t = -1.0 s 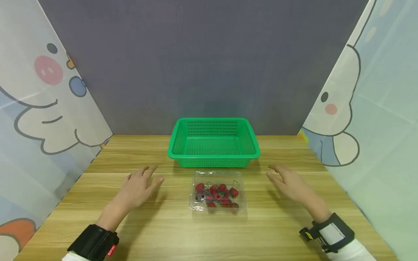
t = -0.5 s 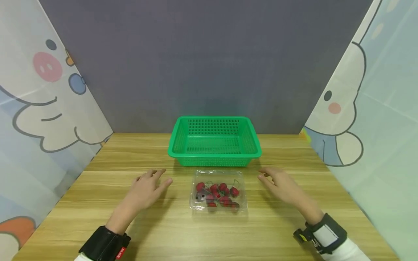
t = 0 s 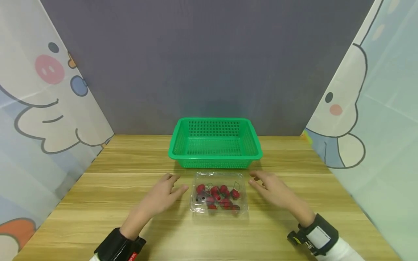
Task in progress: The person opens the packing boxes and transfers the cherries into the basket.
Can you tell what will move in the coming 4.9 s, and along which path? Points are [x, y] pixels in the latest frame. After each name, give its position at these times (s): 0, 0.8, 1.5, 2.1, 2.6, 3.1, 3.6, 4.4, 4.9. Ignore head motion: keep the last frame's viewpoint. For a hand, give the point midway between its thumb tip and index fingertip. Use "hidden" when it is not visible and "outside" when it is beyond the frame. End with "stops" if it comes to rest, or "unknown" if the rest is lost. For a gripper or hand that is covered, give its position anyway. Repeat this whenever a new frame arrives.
clear plastic clamshell box: [219, 194] [220, 193] [220, 196] [221, 200] [221, 201] [222, 202] stops
left hand: [181, 183] [197, 186] [197, 184] [202, 186] [204, 181] [214, 183] [221, 193] [223, 194] unknown
right hand: [250, 180] [240, 182] [235, 182] [229, 185] [230, 188] [232, 192] [231, 194] [233, 186] [234, 189]

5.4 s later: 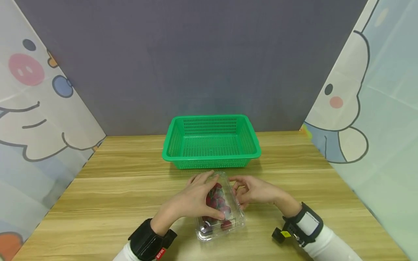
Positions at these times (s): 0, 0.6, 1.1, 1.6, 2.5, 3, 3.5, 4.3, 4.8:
right hand: [233, 193] [233, 193] [232, 193] [230, 185] stops

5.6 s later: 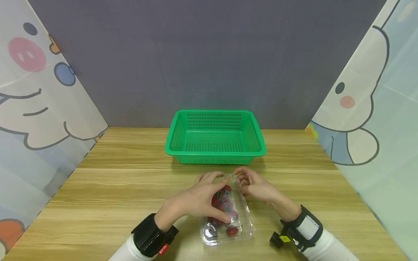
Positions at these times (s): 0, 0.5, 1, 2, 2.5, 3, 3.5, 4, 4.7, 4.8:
clear plastic clamshell box: [225, 210] [226, 210] [226, 210] [227, 208] [226, 206] [226, 207] [226, 208] [220, 208] [211, 207] [210, 207]

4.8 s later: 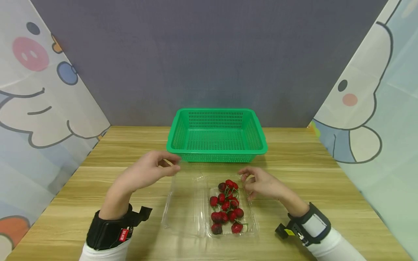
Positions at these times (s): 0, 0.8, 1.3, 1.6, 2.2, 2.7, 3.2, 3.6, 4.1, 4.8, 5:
clear plastic clamshell box: [211, 205] [206, 201] [206, 200] [207, 196] stops
pair of red cherries: [238, 220] [238, 217] [237, 213] [237, 209] stops
left hand: [179, 167] [165, 174] [164, 176] [164, 177] [164, 178] [164, 178] [169, 180] [171, 177] [172, 176] stops
right hand: [242, 184] [244, 182] [244, 178] [243, 174] [242, 172] [234, 207] [232, 211] [230, 213] [230, 212] [228, 208] [228, 206]

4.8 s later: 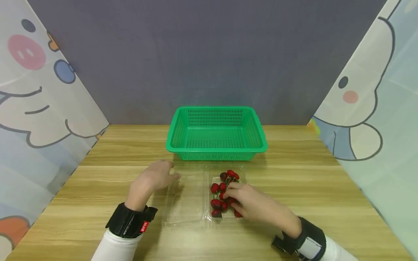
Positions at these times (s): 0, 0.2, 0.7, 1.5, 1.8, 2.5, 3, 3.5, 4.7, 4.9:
pair of red cherries: [235, 207] [235, 205] [234, 198] [234, 190] [235, 189] [238, 177] [241, 164] [240, 152] [242, 134] [243, 134]
left hand: [174, 174] [174, 174] [175, 175] [186, 182] [197, 178] [217, 186] [218, 192] [218, 192] [223, 203] [226, 198]
right hand: [228, 207] [228, 205] [228, 196] [229, 186] [231, 183] [237, 173] [240, 160] [240, 147] [242, 127] [242, 126]

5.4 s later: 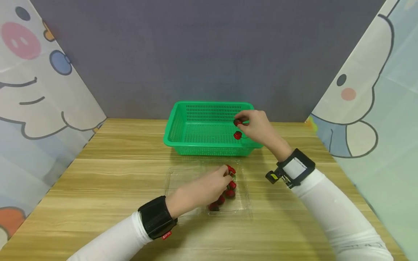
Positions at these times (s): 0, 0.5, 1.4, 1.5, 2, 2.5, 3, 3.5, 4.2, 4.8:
pair of red cherries: [238, 129] [242, 126] [243, 130] [242, 131] [232, 143] stops
red cherry with stem: [230, 194] [230, 193] [228, 197] [227, 199] [226, 200] [228, 196] [230, 192] [230, 185] [228, 181] [224, 172]
left hand: [228, 189] [224, 198] [230, 193] [230, 192] [231, 192] [233, 190] [232, 186] [231, 179] [229, 174] [226, 165]
right hand: [236, 121] [240, 120] [241, 123] [241, 123] [240, 125] [238, 127] [236, 128] [235, 132] [231, 143] [232, 163]

